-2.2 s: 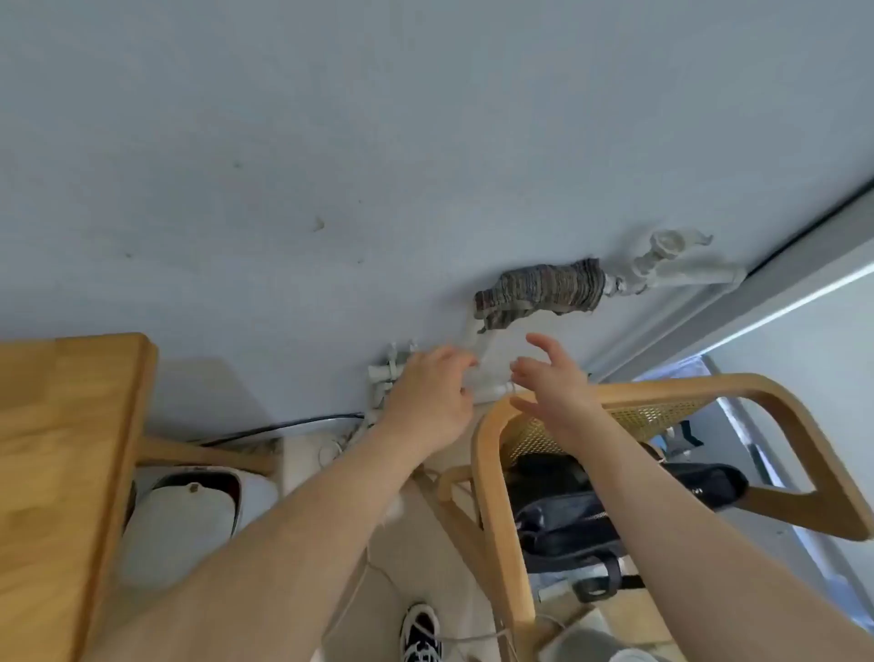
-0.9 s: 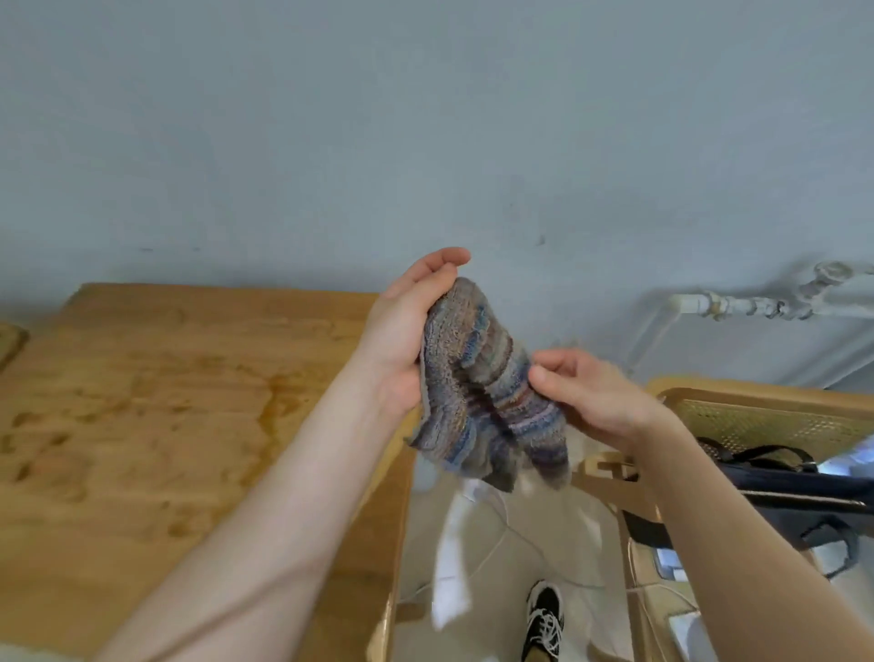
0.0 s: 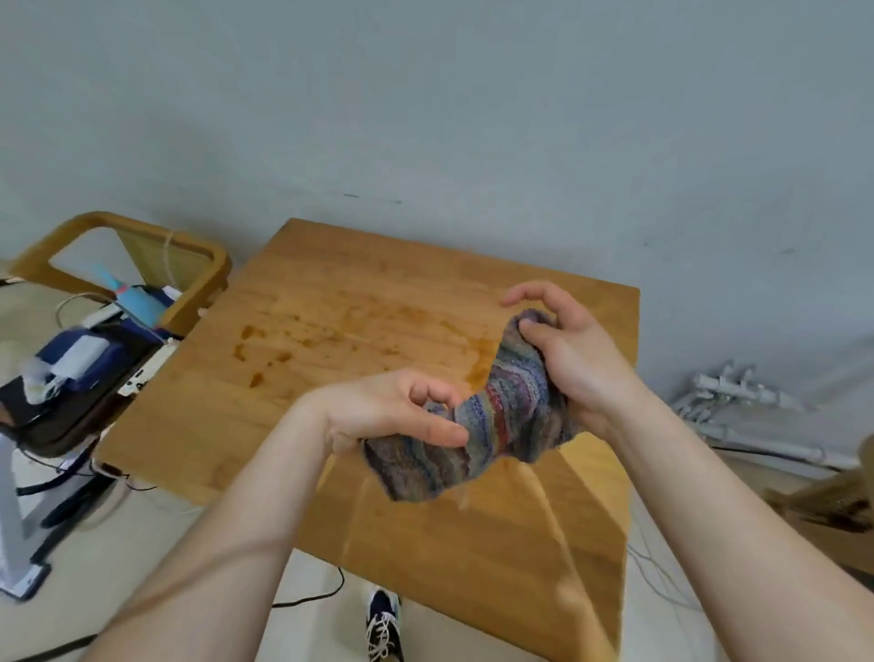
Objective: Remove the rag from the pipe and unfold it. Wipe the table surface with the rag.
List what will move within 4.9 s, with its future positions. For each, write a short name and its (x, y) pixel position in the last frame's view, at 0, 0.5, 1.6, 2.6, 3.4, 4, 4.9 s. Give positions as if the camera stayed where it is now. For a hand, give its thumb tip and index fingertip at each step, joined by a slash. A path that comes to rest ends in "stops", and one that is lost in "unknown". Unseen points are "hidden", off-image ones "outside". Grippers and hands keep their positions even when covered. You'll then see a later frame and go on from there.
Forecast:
striped knitted rag: (485, 420) (328, 431) (175, 418) (237, 409) (222, 371) (247, 338) (237, 333)
left hand: (469, 432)/(464, 428) (293, 423)/(306, 408) (133, 370)/(139, 382) (143, 377)/(153, 386) (149, 377)/(169, 367) (193, 330)/(209, 321) (193, 329)/(209, 319)
right hand: (520, 324)/(495, 308) (358, 425)/(382, 445) (137, 429)/(152, 404) (213, 383)/(245, 360) (192, 360)/(210, 337) (225, 319)/(246, 299) (215, 321)/(230, 302)

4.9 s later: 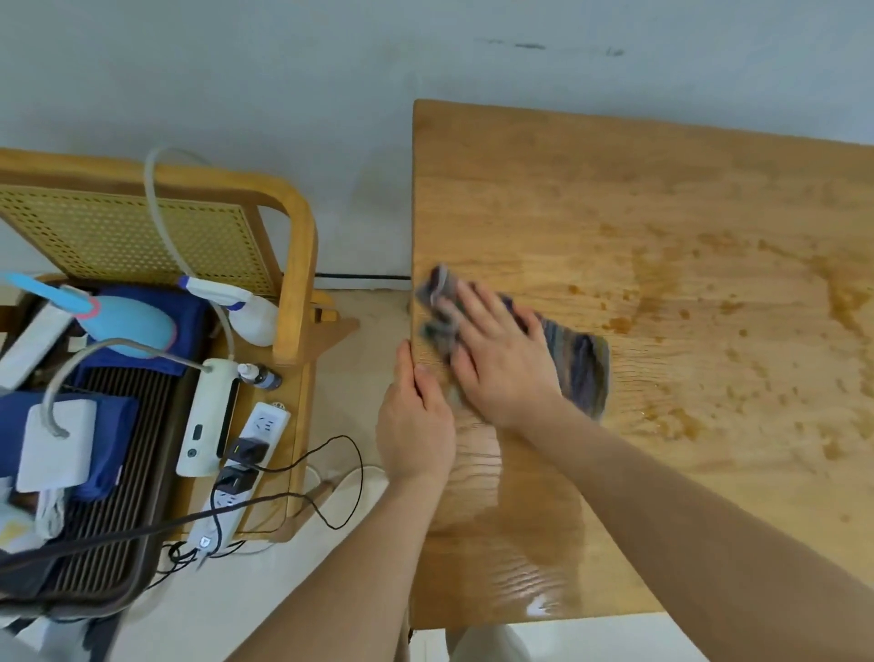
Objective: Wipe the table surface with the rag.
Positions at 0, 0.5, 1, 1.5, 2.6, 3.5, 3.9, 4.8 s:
striped knitted rag: (519, 352) (543, 319) (514, 229) (485, 176) (531, 256) (531, 175) (558, 284) (580, 328)
left hand: (418, 366)/(407, 335) (436, 275)/(404, 253) (422, 235)/(404, 221) (425, 231)/(412, 218) (423, 237)/(416, 235) (426, 234)/(419, 232) (462, 277)/(442, 228) (503, 291)/(475, 256)
right hand: (456, 341)/(444, 296) (481, 305)/(474, 261) (462, 207)/(457, 170) (431, 157)/(422, 127) (473, 243)/(463, 204) (476, 146)/(472, 115) (499, 266)/(490, 227) (522, 308)/(515, 269)

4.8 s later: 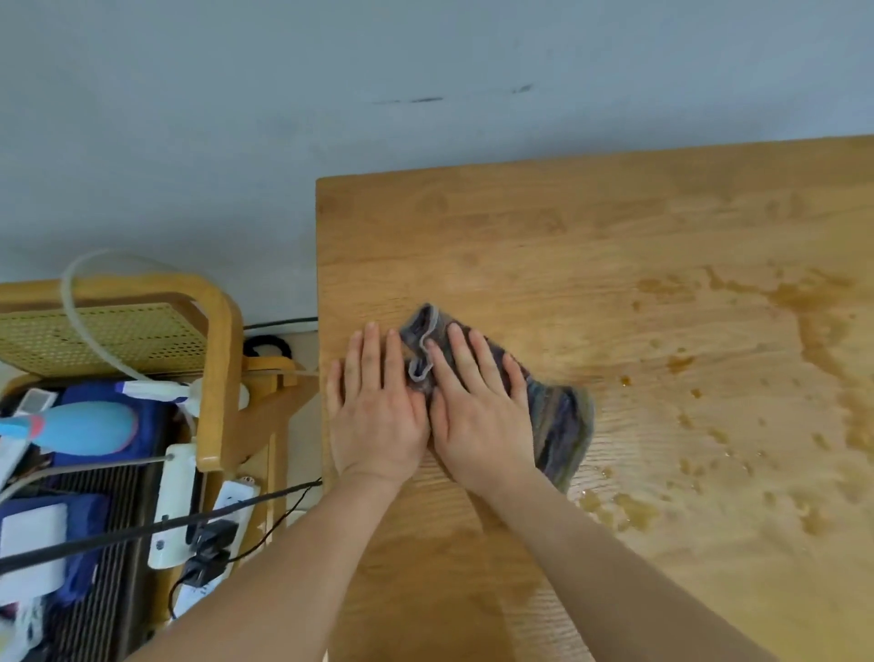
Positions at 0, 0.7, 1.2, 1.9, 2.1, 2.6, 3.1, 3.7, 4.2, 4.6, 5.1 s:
striped knitted rag: (503, 407) (612, 511) (578, 562) (603, 650) (701, 642) (729, 633) (689, 634) (743, 604) (707, 519) (623, 463) (671, 391)
left hand: (414, 378)/(389, 336) (417, 404)/(402, 349) (454, 476)/(447, 413) (469, 505)/(459, 443) (535, 549)/(533, 483) (594, 548)/(602, 487) (585, 546)/(599, 489) (579, 546)/(594, 487) (531, 416)/(530, 362) (511, 404)/(511, 362) (506, 364)/(505, 343)
right hand: (436, 394)/(430, 347) (570, 444)/(593, 405) (527, 491)/(558, 444) (543, 608)/(550, 545) (664, 591)/(679, 542) (674, 568)/(700, 516) (623, 575)/(638, 519) (679, 537)/(697, 484) (664, 447)/(687, 406) (572, 408)/(587, 360) (625, 339)/(636, 298)

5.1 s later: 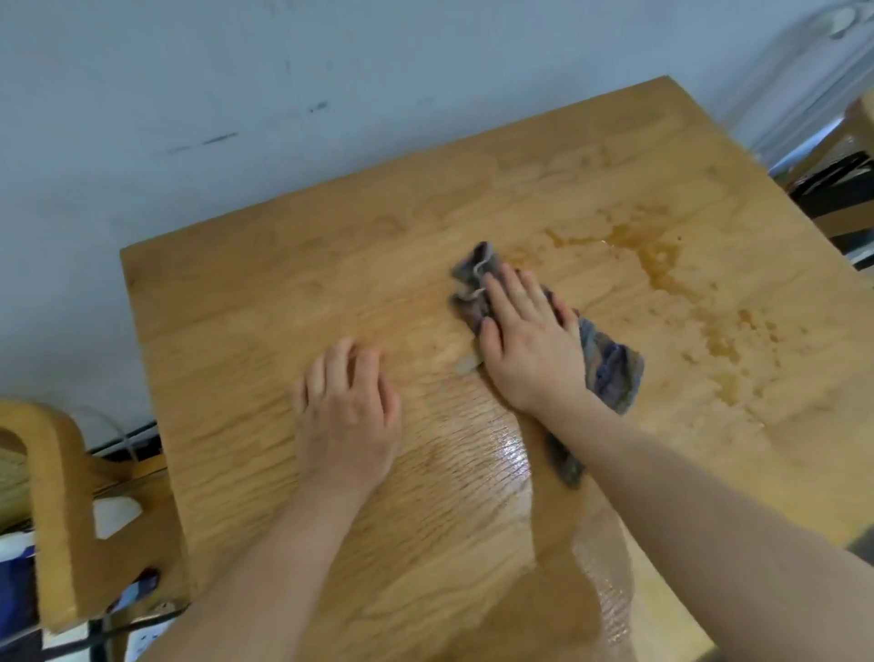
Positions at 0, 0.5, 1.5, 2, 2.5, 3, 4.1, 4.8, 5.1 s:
striped knitted rag: (546, 358) (545, 306) (457, 293) (406, 267) (373, 245) (401, 298) (550, 288) (505, 223) (504, 276)
left hand: (379, 385)/(374, 362) (379, 382)/(370, 355) (366, 363)/(361, 349) (341, 341)/(318, 304) (338, 343)/(316, 312) (338, 350)/(315, 316) (416, 312)/(388, 277) (422, 314)/(393, 274) (423, 319)/(403, 281)
right hand: (488, 321)/(490, 279) (483, 270)/(491, 231) (388, 273)/(380, 235) (337, 250)/(331, 215) (304, 233)/(294, 201) (326, 289)/(316, 250) (487, 265)/(481, 225) (447, 188)/(448, 158) (445, 262)/(424, 208)

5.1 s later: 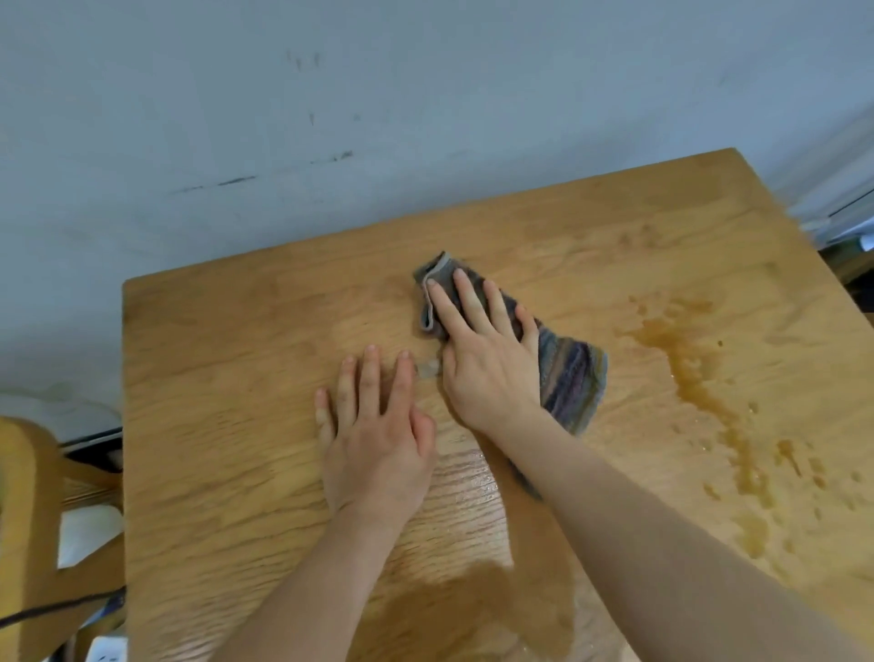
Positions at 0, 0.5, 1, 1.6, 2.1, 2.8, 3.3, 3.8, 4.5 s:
striped knitted rag: (512, 366) (553, 284) (561, 369) (542, 502) (712, 645) (781, 637) outside outside (691, 631)
left hand: (415, 405)/(402, 355) (417, 404)/(400, 357) (414, 404)/(398, 355) (455, 503)/(440, 435) (491, 567)/(469, 490) (577, 588)/(556, 511) (583, 594)/(561, 519) (582, 590)/(564, 519) (577, 590)/(567, 524)
right hand: (450, 340)/(435, 279) (501, 233)/(523, 199) (503, 317)/(521, 276) (481, 437)/(502, 381) (647, 567)/(637, 499) (701, 558)/(709, 491) (766, 586)/(785, 528) (709, 592)/(728, 527) (615, 580)/(602, 504)

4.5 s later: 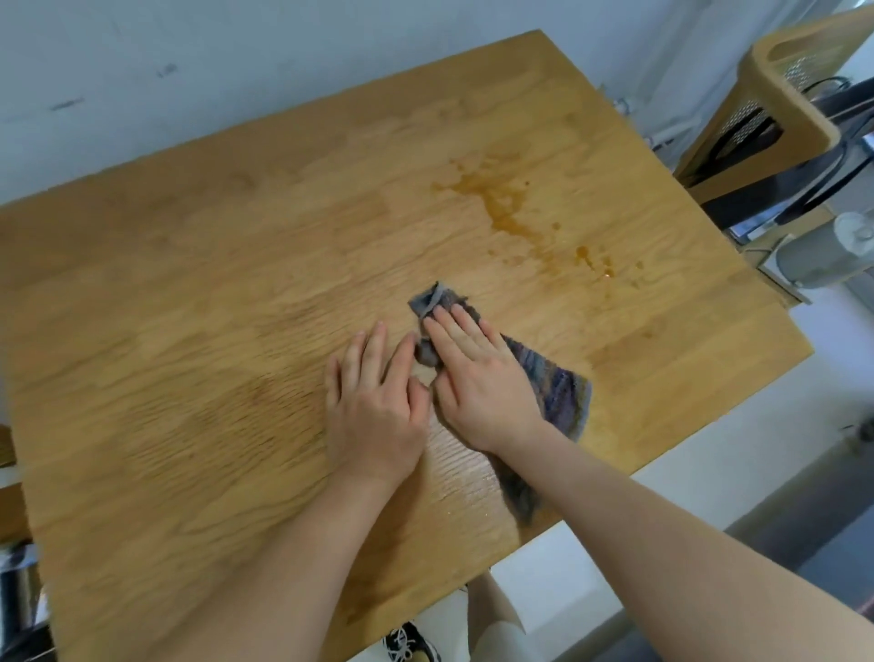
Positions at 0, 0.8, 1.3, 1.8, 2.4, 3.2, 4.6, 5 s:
striped knitted rag: (505, 393) (520, 289) (476, 278) (440, 254) (411, 214) (430, 152) (424, 207) (442, 193)
left hand: (410, 380)/(407, 342) (391, 290)/(373, 256) (385, 294)/(368, 262) (382, 292)/(360, 256) (332, 220)/(312, 194) (333, 213)/(296, 179) (336, 224)/(316, 199) (378, 215)/(358, 191)
right hand: (438, 365)/(433, 319) (454, 257)/(461, 218) (406, 270)/(393, 235) (371, 231)/(366, 192) (339, 183)/(335, 147) (365, 124)/(365, 93) (357, 198)/(347, 172) (380, 166)/(381, 142)

